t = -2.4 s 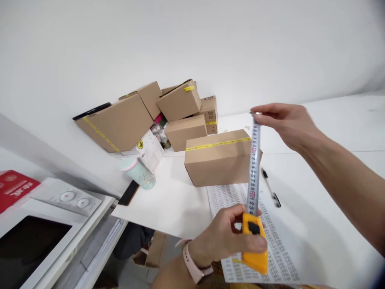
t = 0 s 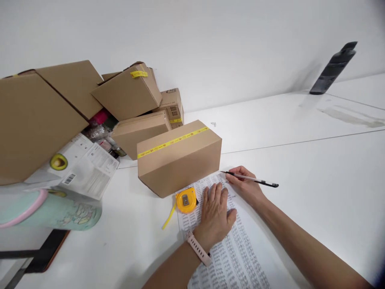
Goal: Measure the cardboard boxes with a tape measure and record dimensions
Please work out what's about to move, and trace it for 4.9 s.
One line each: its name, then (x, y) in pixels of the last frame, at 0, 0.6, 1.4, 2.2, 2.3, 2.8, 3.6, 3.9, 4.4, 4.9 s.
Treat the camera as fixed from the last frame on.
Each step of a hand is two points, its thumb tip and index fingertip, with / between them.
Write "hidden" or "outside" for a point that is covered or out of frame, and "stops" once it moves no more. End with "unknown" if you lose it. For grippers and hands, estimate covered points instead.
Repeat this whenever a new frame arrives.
left hand: (235, 210)/(227, 190) (234, 210)/(229, 190) (225, 202)/(228, 192) stops
right hand: (225, 174)/(231, 175) (229, 176)/(235, 180) (228, 178)/(234, 183) stops

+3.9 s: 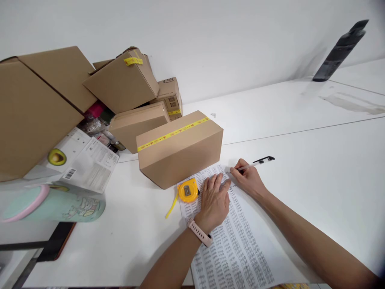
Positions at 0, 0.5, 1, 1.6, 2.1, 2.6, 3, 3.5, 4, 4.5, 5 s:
cardboard box with yellow tape stripe: (180, 149) (180, 149) (180, 149) (180, 149) (180, 149) (180, 149) (180, 149) (180, 149) (183, 152) (205, 190) (204, 199)
yellow tape measure: (188, 190) (188, 190) (188, 190) (188, 190) (188, 190) (188, 190) (188, 192) (190, 189) (114, 170) (120, 247) outside
black and clear pen: (252, 164) (252, 164) (251, 164) (252, 164) (252, 163) (251, 163) (242, 182) (258, 208) stops
left hand: (226, 193)/(231, 180) (226, 193)/(231, 180) (226, 193)/(231, 181) (226, 193)/(230, 181) (226, 192)/(230, 180) (226, 193)/(230, 181) (218, 193)/(222, 188) (199, 202)/(186, 181) (86, 186)/(101, 169) outside/(113, 240) unknown
right hand: (231, 168)/(238, 172) (231, 169)/(237, 173) (231, 169)/(237, 173) (232, 169)/(237, 173) (232, 169)/(238, 172) (232, 168)/(238, 172) (242, 171)/(229, 167) (232, 181)/(220, 176) (217, 126)/(209, 123) (268, 209)/(264, 206) unknown

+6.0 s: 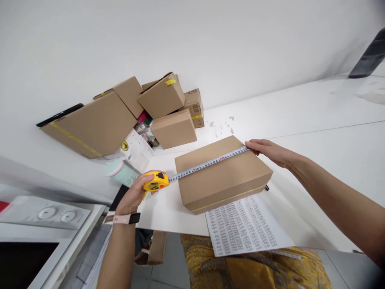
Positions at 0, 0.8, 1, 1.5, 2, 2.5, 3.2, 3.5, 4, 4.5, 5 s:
cardboard box with yellow tape stripe: (222, 174) (222, 174) (222, 174) (222, 174) (222, 174) (222, 174) (222, 174) (218, 173) (216, 167) stops
yellow tape measure: (156, 181) (156, 184) (157, 186) (194, 254) (269, 246) (271, 249) (189, 256) (179, 232) (168, 186) (227, 226) (241, 246)
left hand: (155, 176)/(163, 174) (154, 181)/(164, 176) (158, 189)/(167, 175) (196, 284)/(210, 228) (274, 240)/(256, 219) (269, 241)/(255, 222) (190, 270)/(179, 224) (172, 238)/(174, 210) (165, 177)/(172, 171) (220, 206)/(229, 205) (229, 227)/(234, 219)
right hand: (245, 142)/(252, 153) (237, 147)/(247, 158) (236, 148)/(251, 156) (244, 126)/(251, 129) (198, 145)/(205, 143) (200, 149)/(207, 149) (266, 122)/(254, 135) (272, 176)/(254, 162) (232, 142)/(232, 135) (214, 131)/(212, 135) (208, 140)/(212, 142)

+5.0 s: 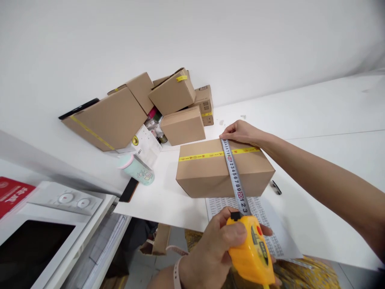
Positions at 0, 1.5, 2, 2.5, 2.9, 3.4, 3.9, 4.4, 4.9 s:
cardboard box with yellow tape stripe: (224, 168) (224, 168) (224, 168) (223, 165) (210, 152) stops
yellow tape measure: (250, 249) (259, 259) (255, 247) (164, 168) (168, 170) (169, 150) (196, 147) (196, 145) (197, 144)
black and clear pen: (275, 187) (275, 187) (275, 187) (275, 187) (275, 187) (269, 174) (264, 163) (254, 173) (254, 205)
left hand: (242, 230)/(246, 222) outside/(247, 219) (267, 285)/(233, 203) (155, 161)/(164, 158) (160, 166)/(167, 159) (178, 153)/(170, 137) (202, 152)/(198, 136) (202, 147)/(198, 134) (211, 165)/(201, 137)

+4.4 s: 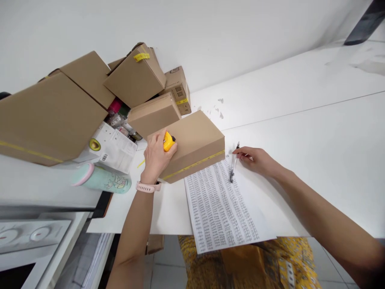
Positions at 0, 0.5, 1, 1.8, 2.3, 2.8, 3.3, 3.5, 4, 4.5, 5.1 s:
yellow tape measure: (168, 142) (167, 141) (162, 137) stops
black and clear pen: (234, 163) (236, 197) (258, 195) (248, 147) stops
left hand: (176, 144)/(168, 129) (187, 163)/(171, 131) (194, 157)/(188, 139) (232, 180)/(229, 165) stops
right hand: (241, 157)/(233, 155) (234, 193)/(226, 193) (241, 187)/(241, 190) (226, 150)/(233, 154) stops

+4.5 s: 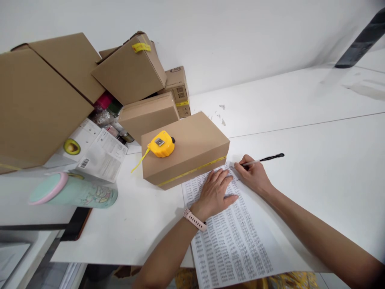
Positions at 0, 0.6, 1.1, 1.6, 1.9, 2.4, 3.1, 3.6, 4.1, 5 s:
cardboard box with yellow tape stripe: (185, 149) (185, 149) (185, 149) (185, 149) (185, 149) (185, 149) (186, 153) (227, 195) (242, 218) (242, 218)
yellow tape measure: (162, 144) (162, 144) (162, 144) (162, 144) (162, 144) (162, 144) (162, 144) (162, 144) (192, 193) (140, 197)
black and clear pen: (260, 161) (260, 160) (259, 159) (260, 160) (260, 159) (253, 178) (260, 192) hidden hidden hidden
right hand: (235, 164)/(241, 169) (235, 164)/(241, 169) (235, 164)/(242, 168) (236, 164)/(242, 169) (236, 164)/(243, 169) (245, 163)/(236, 160) (234, 133)/(222, 133) (298, 218)/(281, 184) (325, 240)/(312, 201) (327, 177)/(312, 188)

